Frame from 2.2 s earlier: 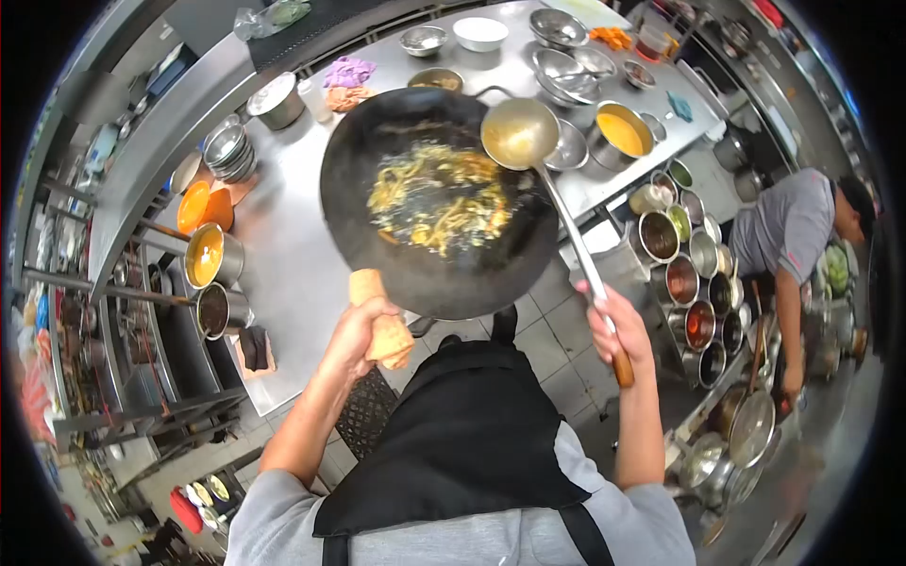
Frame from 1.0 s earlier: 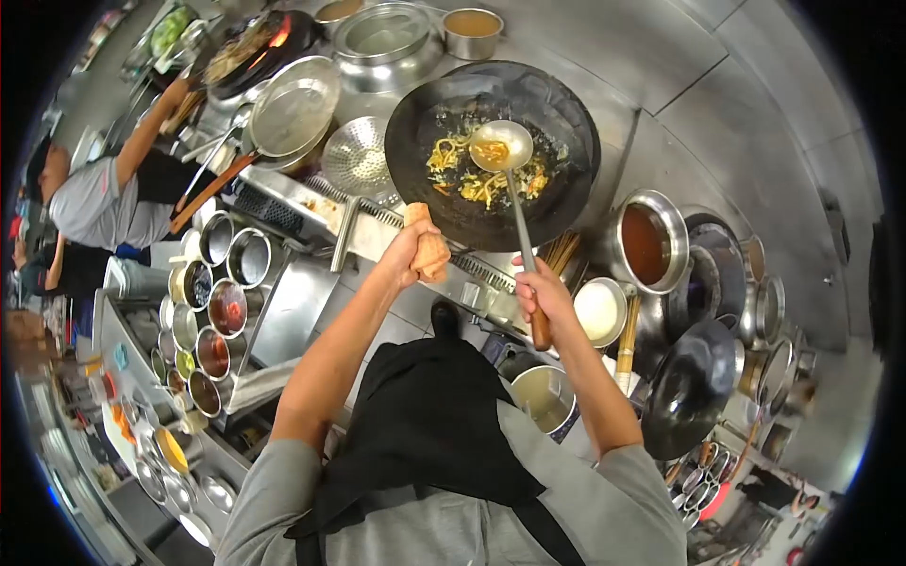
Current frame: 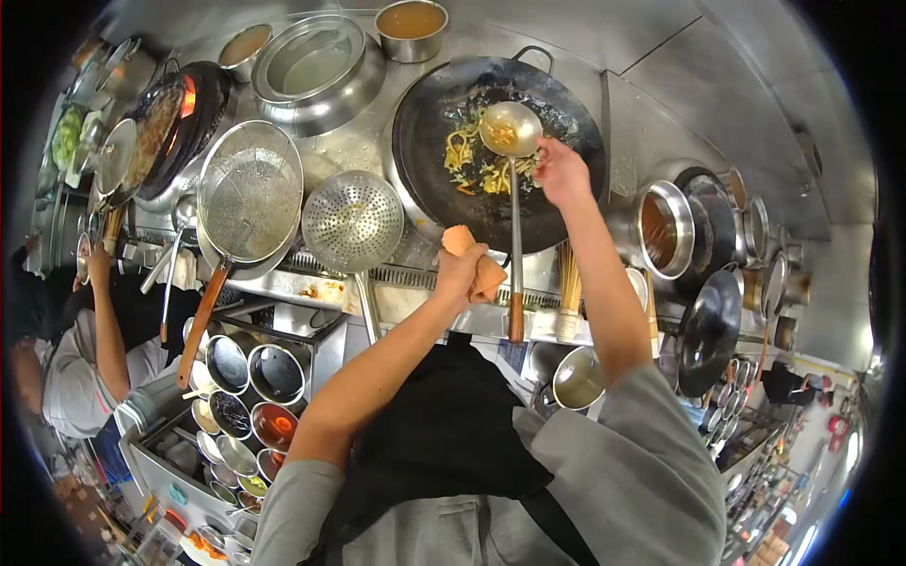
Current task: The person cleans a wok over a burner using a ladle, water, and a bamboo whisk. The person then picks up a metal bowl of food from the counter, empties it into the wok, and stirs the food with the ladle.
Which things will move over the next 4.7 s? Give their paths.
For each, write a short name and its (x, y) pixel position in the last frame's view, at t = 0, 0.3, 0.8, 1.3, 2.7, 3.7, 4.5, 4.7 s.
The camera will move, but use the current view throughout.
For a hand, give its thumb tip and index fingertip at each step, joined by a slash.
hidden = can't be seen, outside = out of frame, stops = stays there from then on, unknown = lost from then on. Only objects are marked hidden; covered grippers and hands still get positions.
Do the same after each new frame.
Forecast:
long steel ladle with wooden grip: (514, 191) (514, 191) (514, 191) (549, 152) (374, 95) (470, 216) (307, 78) (320, 76)
orange cloth: (474, 263) (466, 259) (450, 245) (442, 299) (282, 270) (440, 346) (332, 123) (312, 102)
left hand: (482, 248)/(470, 248) (476, 248)/(474, 249) (460, 233)/(463, 234) (461, 279)/(460, 282) (280, 252)/(308, 234) (456, 351)/(444, 329) (337, 123)/(320, 115) (317, 92)/(325, 93)
right hand: (549, 145)/(541, 144) (699, 331)/(666, 345) (715, 429)/(703, 423) (567, 230)/(563, 230) (402, 135)/(388, 134) (509, 357)/(509, 337) (530, 371)/(537, 362) (551, 362)/(552, 360)

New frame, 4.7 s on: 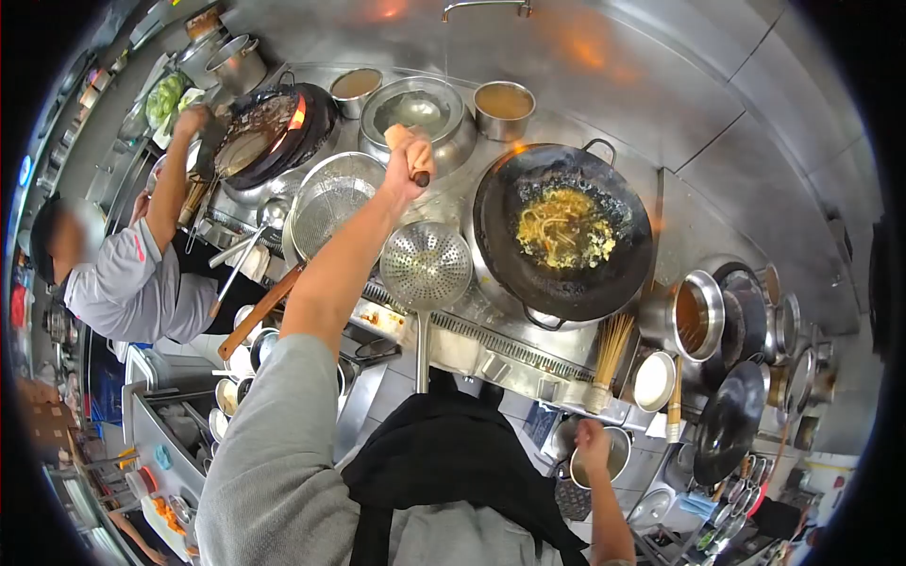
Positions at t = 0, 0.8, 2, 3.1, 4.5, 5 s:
long steel ladle with wooden grip: (416, 130) (550, 303) (556, 323) (503, 290) (438, 321) (438, 321)
orange cloth: (409, 150) (507, 336) (520, 366) (460, 378) (532, 314) (534, 312)
bamboo whisk: (609, 361) (633, 326) (592, 251) (590, 242) (620, 230) (598, 264)
left hand: (415, 142)/(421, 145) (511, 318)/(528, 332) (518, 347)/(545, 361) (454, 403)/(451, 378) (534, 303)/(521, 301) (541, 299)/(536, 304)
right hand: (582, 429)/(583, 428) (622, 374)/(638, 347) (607, 286)/(608, 265) (606, 269)/(609, 251) (624, 256)/(624, 251) (617, 291)/(614, 279)

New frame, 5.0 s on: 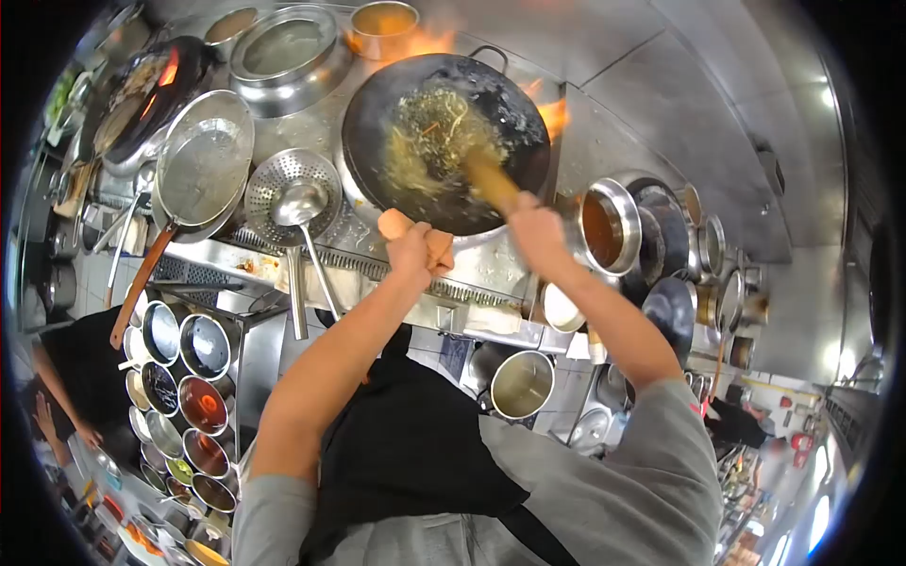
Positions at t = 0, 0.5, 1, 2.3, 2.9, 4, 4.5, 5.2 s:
long steel ladle with wooden grip: (314, 258) (314, 258) (314, 258) (314, 258) (314, 258) (314, 258) (314, 258) (341, 95)
orange cloth: (420, 241) (417, 240) (417, 242) (395, 232) (367, 226) (367, 205) (384, 238) (270, 309)
bamboo whisk: (493, 184) (417, 168) (485, 167) (440, 144) (528, 217) (532, 220) (516, 276) (518, 262)
left hand: (426, 226)/(422, 231) (417, 228)/(414, 229) (425, 228)/(424, 232) (401, 219)/(399, 220) (379, 212)/(363, 196) (381, 202)/(351, 182) (392, 227)/(385, 218) (273, 313)/(296, 289)
right hand: (516, 213)/(512, 200) (434, 184)/(438, 184) (495, 185)/(498, 185) (470, 166)/(475, 148) (550, 253)/(549, 242) (512, 254)/(535, 236) (495, 317)/(507, 296) (371, 188)/(376, 192)

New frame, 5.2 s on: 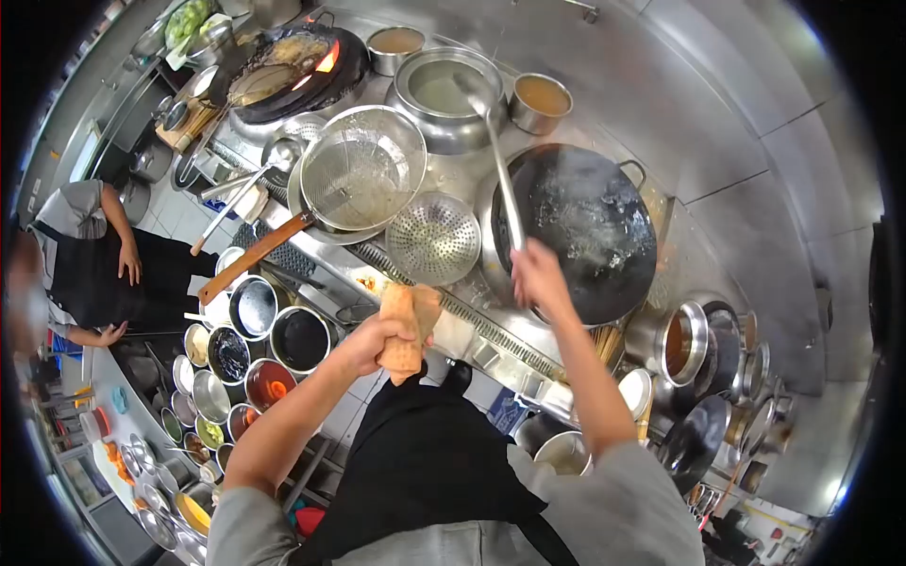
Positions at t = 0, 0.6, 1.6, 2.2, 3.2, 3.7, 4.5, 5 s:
long steel ladle with wooden grip: (500, 163) (520, 95) (493, 114) (536, 105) (586, 112) (481, 118) (604, 258) (610, 163)
orange cloth: (405, 328) (343, 312) (407, 310) (444, 314) hidden hidden (516, 442) (513, 402)
left hand: (412, 333)/(430, 318) (355, 323)/(369, 303) (425, 322)/(414, 289) (460, 327)/(456, 296) (256, 429)/(306, 424) outside/(200, 554) (517, 470)/(538, 442) (537, 412)/(533, 371)
right hand: (512, 255)/(513, 259) (535, 127)/(519, 122) (508, 149)/(503, 147) (515, 160)/(519, 162) (573, 138)/(578, 147) (463, 157)/(466, 159) (617, 325)/(615, 319) (600, 290)/(604, 275)

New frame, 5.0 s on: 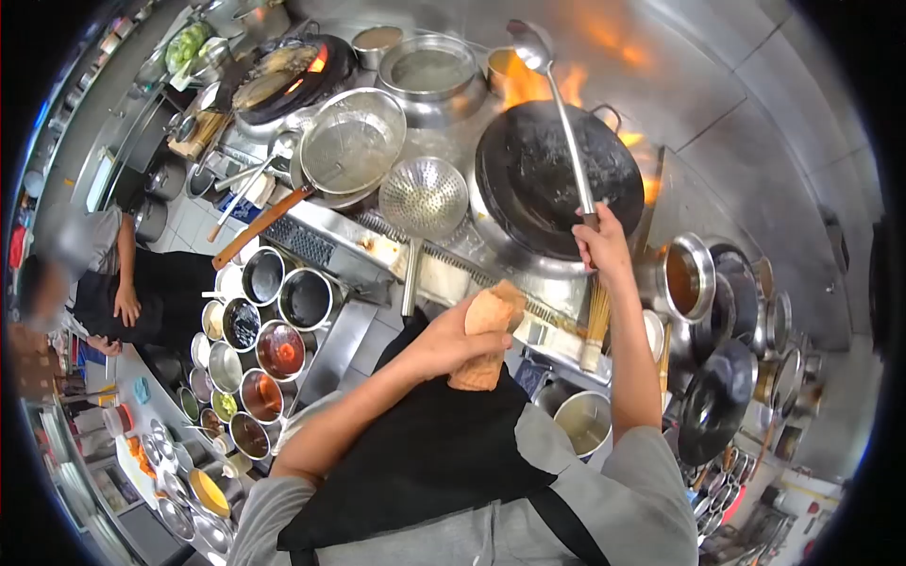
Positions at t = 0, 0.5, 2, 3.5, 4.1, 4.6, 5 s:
long steel ladle with wooden grip: (558, 102) (463, 103) (422, 238) (432, 255) stops
orange cloth: (486, 335) (425, 308) (434, 298) (485, 311) (501, 249) (507, 256) (512, 260)
bamboo whisk: (596, 323) (596, 323) (596, 323) (598, 306) (646, 260) (633, 165) (553, 179)
left hand: (508, 341)/(508, 306) (445, 308)/(437, 277) (445, 305)/(431, 284) (502, 289)/(499, 289) (505, 220)/(507, 234) (514, 247)/(510, 248) (518, 251)/(511, 252)
right hand: (576, 227)/(579, 214) (463, 130)/(467, 133) (493, 324)/(498, 316) (574, 329)/(598, 324) (638, 291)/(631, 292) (619, 182)/(637, 179) (579, 202)/(584, 202)

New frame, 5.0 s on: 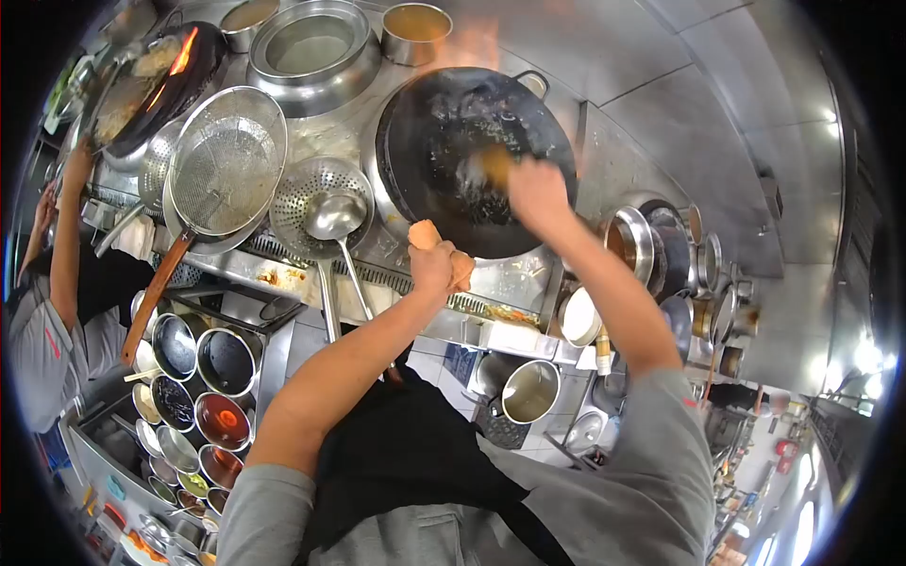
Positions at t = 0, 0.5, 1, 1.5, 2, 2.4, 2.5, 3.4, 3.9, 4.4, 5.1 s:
orange cloth: (443, 255) (441, 257) (428, 299) (454, 260) (468, 273) (476, 271) (477, 274) (464, 269) (459, 268) (431, 264) (437, 253)
bamboo whisk: (498, 168) (523, 134) (527, 135) (553, 135) (468, 138) (503, 134) (454, 179) (475, 132) (500, 122) (508, 126) (451, 129)
left hand: (450, 245)/(439, 244) (450, 244)/(442, 248) (439, 293)/(422, 270) (445, 278)/(446, 250) (455, 285)/(462, 263) (463, 284)/(471, 258) (465, 286)/(472, 260) (462, 283)/(460, 257) (456, 286)/(458, 254) (428, 234)/(431, 242) (447, 236)/(440, 244)
right hand: (518, 183)/(522, 181) (523, 158)/(525, 162) (535, 165)/(535, 167) (582, 173)/(581, 160) (489, 172)/(491, 168) (510, 162)/(513, 160) (476, 199)/(481, 195) (483, 154)/(486, 151) (505, 149)/(503, 149) (511, 158)/(513, 158) (467, 161)/(473, 157)

